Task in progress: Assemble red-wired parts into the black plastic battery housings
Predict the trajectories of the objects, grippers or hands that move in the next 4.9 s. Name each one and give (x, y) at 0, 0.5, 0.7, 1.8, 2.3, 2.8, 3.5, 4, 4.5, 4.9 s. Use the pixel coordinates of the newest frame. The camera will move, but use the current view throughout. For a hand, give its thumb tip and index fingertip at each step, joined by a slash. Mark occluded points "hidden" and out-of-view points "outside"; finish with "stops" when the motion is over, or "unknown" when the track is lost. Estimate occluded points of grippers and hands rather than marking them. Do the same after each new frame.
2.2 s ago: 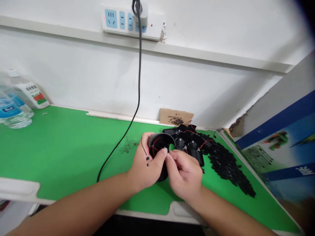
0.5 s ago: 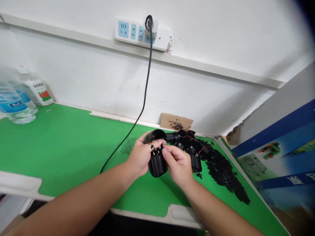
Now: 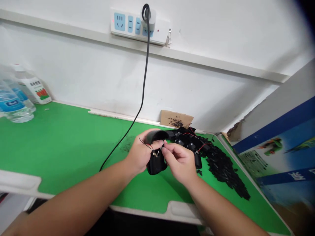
left hand: (167, 143)/(163, 135) (171, 154)/(171, 141) (172, 157)/(173, 145) (169, 149)/(170, 142) (163, 145)/(167, 139) (165, 147)/(165, 142) (163, 145)/(163, 143) (163, 146)/(166, 144) (164, 149)/(164, 145) (165, 150)/(162, 147)
right hand: (164, 149)/(162, 153) (168, 151)/(171, 163) (169, 153)/(173, 165) (170, 151)/(169, 159) (168, 156)/(165, 155) (170, 155)/(166, 148) (167, 150)/(164, 145) (168, 151)/(166, 144) (166, 152)/(165, 145) (166, 152)/(166, 148)

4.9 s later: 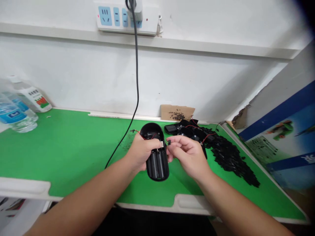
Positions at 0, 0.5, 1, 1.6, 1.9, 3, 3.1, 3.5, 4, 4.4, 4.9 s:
black battery housing with red wires: (156, 152) (157, 153) (157, 152) (158, 152) (158, 150) (162, 147) (162, 147) (161, 147) (161, 147) (161, 149) (161, 150)
left hand: (166, 146)/(162, 143) (168, 147)/(163, 139) (165, 145)/(159, 135) (166, 144)/(158, 134) (163, 144)/(157, 134) (166, 148)/(163, 134) stops
right hand: (168, 147)/(167, 143) (169, 150)/(165, 143) (170, 148)/(162, 141) (169, 146)/(166, 148) (169, 148)/(168, 154) (172, 149)/(174, 160) (173, 149)/(174, 160) (172, 150)/(170, 157) (173, 150)/(171, 159) (172, 150)/(170, 155) (173, 151)/(170, 155)

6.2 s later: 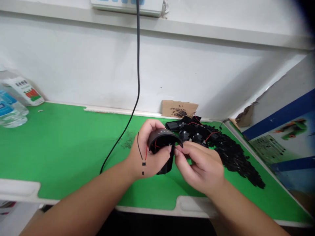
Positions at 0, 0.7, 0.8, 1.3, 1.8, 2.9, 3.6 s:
left hand: (170, 148)/(165, 134) (169, 146)/(165, 133) (169, 147)/(164, 133) (170, 146)/(164, 133) (170, 148)/(164, 135) (158, 116)/(164, 128) (132, 107)/(138, 110)
right hand: (177, 153)/(176, 158) (176, 154)/(174, 155) (174, 154)/(175, 156) (174, 153)/(175, 160) (176, 154)/(178, 167) (167, 151)/(161, 134) (178, 133)/(174, 129)

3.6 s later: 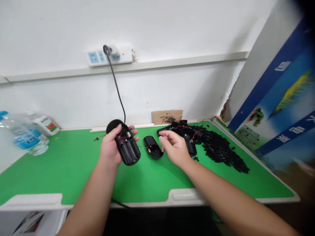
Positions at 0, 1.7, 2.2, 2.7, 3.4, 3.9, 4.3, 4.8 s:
black battery housing with red wires: (125, 143) (85, 163) (84, 161) (82, 163) stops
black battery housing with red wires: (153, 147) (155, 146) (150, 145) (146, 147) (166, 135) (161, 147) (158, 144) (158, 145)
left hand: (122, 125)/(127, 126) (93, 151)/(88, 151) (83, 158)/(70, 159) (99, 156)/(92, 150) (168, 142)/(159, 134) (166, 150)/(159, 134) (163, 148)/(154, 127) (163, 147)/(154, 128)
right hand: (159, 137)/(158, 135) (161, 158)/(160, 158) (159, 152)/(159, 147) (163, 153)/(164, 147) (172, 130)/(167, 115) (165, 136)/(158, 125) (156, 145)/(155, 140) (158, 139)/(157, 141)

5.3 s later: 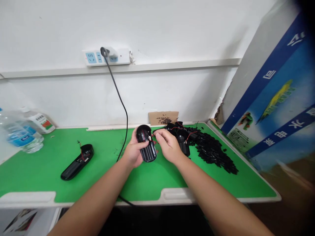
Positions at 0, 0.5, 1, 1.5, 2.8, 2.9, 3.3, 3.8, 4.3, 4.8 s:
black battery housing with red wires: (147, 144) (142, 142) (149, 152) (145, 147) (138, 146) (139, 146) (138, 145) (140, 145) (140, 145) (144, 148)
left hand: (150, 142)/(142, 128) (148, 140)/(141, 128) (157, 151)/(150, 133) (153, 142)/(146, 137) (145, 142)/(142, 137) (145, 142)/(143, 137) (146, 140)/(143, 135) (147, 141)/(145, 136) (147, 141)/(145, 136) (150, 143)/(149, 140)
right hand: (157, 134)/(154, 137) (154, 142)/(153, 139) (150, 155)/(142, 151) (166, 135)/(161, 138) (207, 163)/(206, 162) (207, 162)/(206, 160) (205, 158)/(203, 156) (203, 157)/(202, 157) (206, 155)/(203, 155) (210, 152)/(206, 154)

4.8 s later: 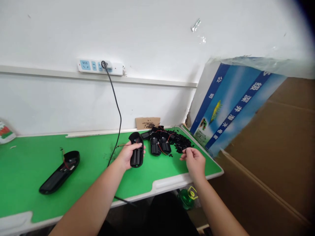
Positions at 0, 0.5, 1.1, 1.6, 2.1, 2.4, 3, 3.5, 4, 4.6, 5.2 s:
left hand: (142, 144)/(140, 142) (141, 142)/(140, 141) (142, 141)/(139, 141) (143, 141)/(139, 140) (145, 141)/(139, 139) (145, 142)/(139, 140) (145, 142)/(138, 141) (143, 141)/(138, 135) (144, 142)/(139, 135) (145, 145)/(139, 138) (144, 143)/(138, 145)
right hand: (186, 147)/(184, 150) (147, 135)/(145, 136) (148, 140)/(146, 139) (149, 140)/(148, 137) (147, 141)/(147, 140) (147, 142)/(147, 141) (145, 142)/(145, 144) (144, 146)/(143, 150) (145, 146)/(145, 153) (147, 149)/(147, 156) (147, 148)/(148, 156)

